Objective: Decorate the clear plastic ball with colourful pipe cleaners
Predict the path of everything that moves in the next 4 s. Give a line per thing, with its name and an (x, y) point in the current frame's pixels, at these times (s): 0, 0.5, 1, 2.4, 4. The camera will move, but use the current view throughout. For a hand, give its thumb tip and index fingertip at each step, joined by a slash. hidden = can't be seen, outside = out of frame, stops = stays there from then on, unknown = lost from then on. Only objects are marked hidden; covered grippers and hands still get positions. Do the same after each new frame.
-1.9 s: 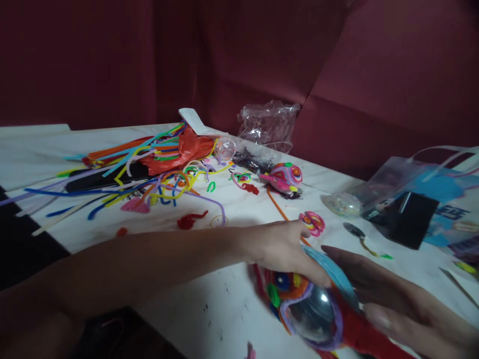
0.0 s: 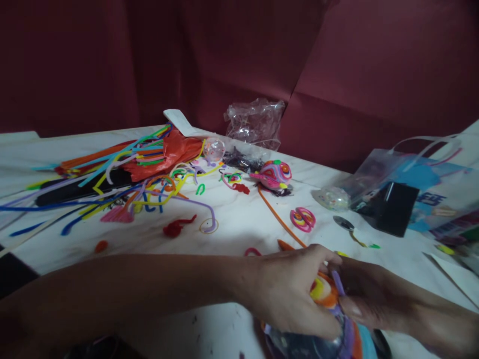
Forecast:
clear plastic ball decorated with pipe cleaners: (318, 324) (308, 314) (314, 292) (301, 265) (285, 249)
left hand: (340, 338)/(337, 264) (355, 308)/(324, 259) outside/(303, 247) (310, 291)/(303, 244) (294, 270)/(286, 221)

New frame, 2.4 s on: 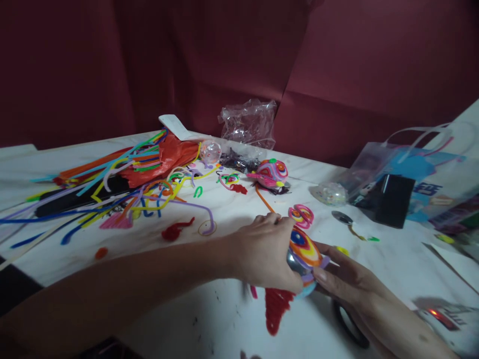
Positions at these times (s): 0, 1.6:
clear plastic ball decorated with pipe cleaners: (298, 261) (282, 247)
left hand: (306, 286)/(299, 240) (290, 266)/(282, 218)

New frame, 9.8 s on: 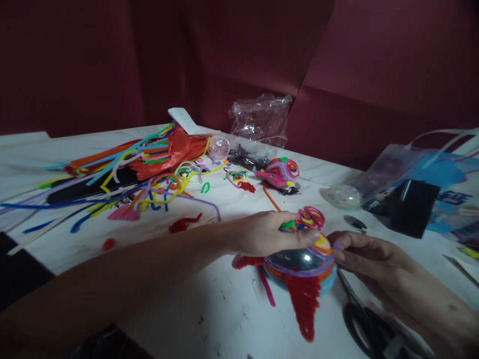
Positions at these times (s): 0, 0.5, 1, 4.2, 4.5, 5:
clear plastic ball decorated with pipe cleaners: (299, 257) (304, 256) (303, 253) (299, 258) (310, 271) (318, 278)
left hand: (326, 239)/(317, 237) (331, 256)/(325, 247) (331, 254)/(316, 229) unknown
right hand: (330, 248)/(331, 253) (334, 252)/(332, 249) (333, 253)/(333, 250) (331, 267)/(310, 232) (320, 257)/(302, 236) (331, 260)/(317, 245)

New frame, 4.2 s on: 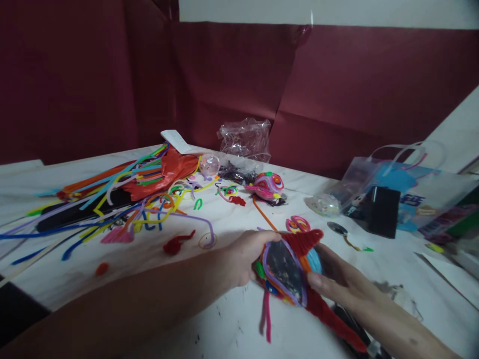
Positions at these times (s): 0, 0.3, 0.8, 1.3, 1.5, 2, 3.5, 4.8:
clear plastic ball decorated with pipe cleaners: (286, 267) (296, 278) (303, 284) (311, 290) (311, 293) (317, 296) (351, 315) (321, 294)
right hand: (309, 271)/(295, 242) (300, 263)/(288, 246) (310, 265)/(301, 253) (312, 269)/(301, 248) (314, 269)/(302, 241) (327, 270)/(307, 246) (382, 270)/(326, 236) (353, 278)/(316, 234)

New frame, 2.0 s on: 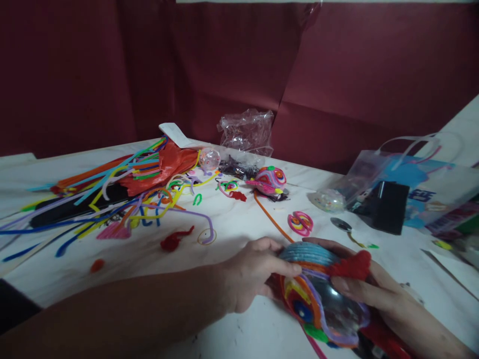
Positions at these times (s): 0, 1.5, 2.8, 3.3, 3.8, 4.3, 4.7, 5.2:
clear plastic ball decorated with pipe cleaners: (320, 296) (358, 319) (325, 294) (317, 290) (317, 274) (322, 287) (318, 280) (322, 291)
left hand: (306, 273)/(293, 254) (324, 283)/(329, 280) (320, 280)/(311, 252) (315, 282)/(305, 250) (295, 250)/(308, 254) (315, 272)/(312, 252) (313, 263)/(310, 250) (317, 272)/(312, 256)
right hand: (333, 270)/(310, 243) (396, 272)/(331, 232) (362, 280)/(320, 231) (336, 271)/(316, 232) (411, 244)/(361, 224) (345, 270)/(315, 243) (360, 257)/(332, 240) (353, 260)/(331, 253)

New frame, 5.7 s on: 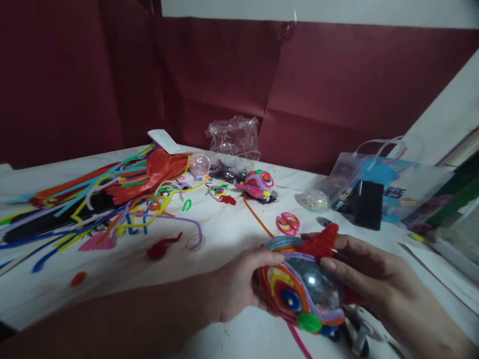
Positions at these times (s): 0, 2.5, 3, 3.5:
clear plastic ball decorated with pipe cleaners: (301, 285) (295, 278) (290, 280) (279, 230)
left hand: (286, 259)/(297, 261) (291, 260)/(290, 260) (289, 261)/(283, 250) (249, 214)/(271, 219)
right hand: (321, 256)/(308, 246) (310, 258)/(307, 237) (304, 258)/(298, 232) (315, 238)/(298, 234)

